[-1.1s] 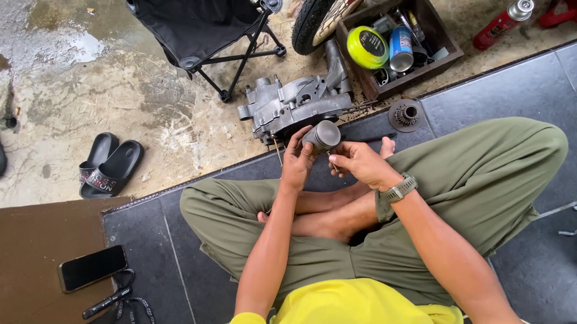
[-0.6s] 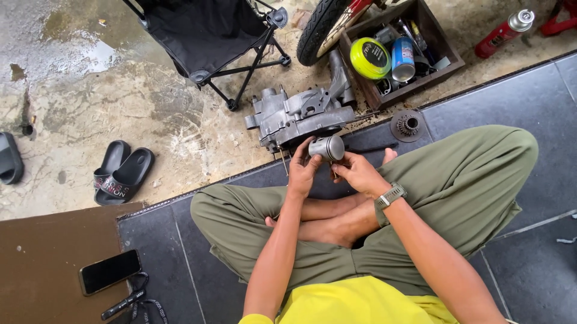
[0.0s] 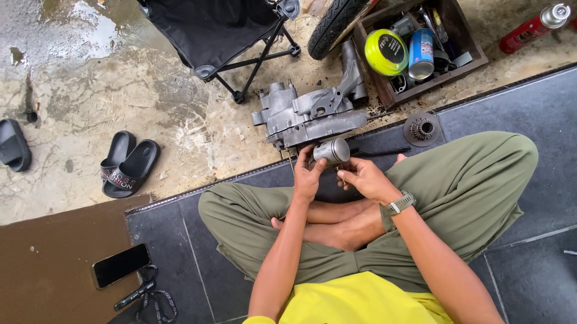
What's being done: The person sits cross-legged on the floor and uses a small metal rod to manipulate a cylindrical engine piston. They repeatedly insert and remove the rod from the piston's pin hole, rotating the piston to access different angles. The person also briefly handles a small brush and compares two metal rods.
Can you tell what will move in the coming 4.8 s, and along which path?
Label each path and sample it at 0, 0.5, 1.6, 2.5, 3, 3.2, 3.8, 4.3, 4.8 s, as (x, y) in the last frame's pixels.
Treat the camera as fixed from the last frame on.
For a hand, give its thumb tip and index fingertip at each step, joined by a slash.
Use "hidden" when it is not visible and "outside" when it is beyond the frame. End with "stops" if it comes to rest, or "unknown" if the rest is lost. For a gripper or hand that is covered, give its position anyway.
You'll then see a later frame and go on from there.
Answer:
silver engine piston: (332, 152) (321, 152) (325, 159) (334, 163) stops
small metal rod tool: (343, 177) (339, 173) (358, 152) (349, 154) (351, 149) (347, 146) (345, 144) (342, 144) (340, 141)
left hand: (324, 159)/(315, 144) (312, 159)/(306, 149) (322, 165)/(317, 157) (353, 167)/(318, 161) (353, 169)/(318, 159) (348, 170)/(317, 152) (344, 179)/(312, 156) (332, 182)/(310, 157) (339, 181)/(314, 156)
right hand: (339, 172)/(335, 170) (345, 181)/(338, 171) (356, 153)/(359, 148) (345, 154)/(340, 157) (347, 149)/(341, 151) (342, 147)/(338, 148) (342, 145)/(336, 152) (342, 144)/(334, 153) (338, 141)/(333, 149)

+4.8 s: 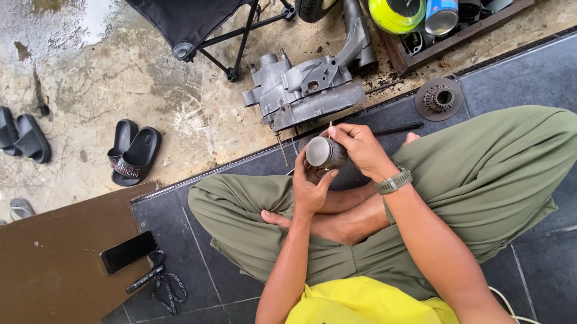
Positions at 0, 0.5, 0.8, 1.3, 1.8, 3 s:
silver engine piston: (325, 153) (323, 149) (325, 154) (340, 156) (349, 162) hidden
small metal rod tool: (331, 128) (333, 128) (350, 127) (361, 127) (356, 130) (329, 159)
left hand: (334, 172)/(305, 144) (334, 167)/(307, 142) (332, 167)/(313, 143) (346, 175)/(333, 142) (351, 179)/(345, 146) (337, 163)/(332, 152)
right hand: (328, 128)/(322, 137) (328, 126)/(325, 135) (359, 113)/(349, 118) (362, 129)/(352, 115) (356, 135)/(351, 117) (343, 158)/(335, 153)

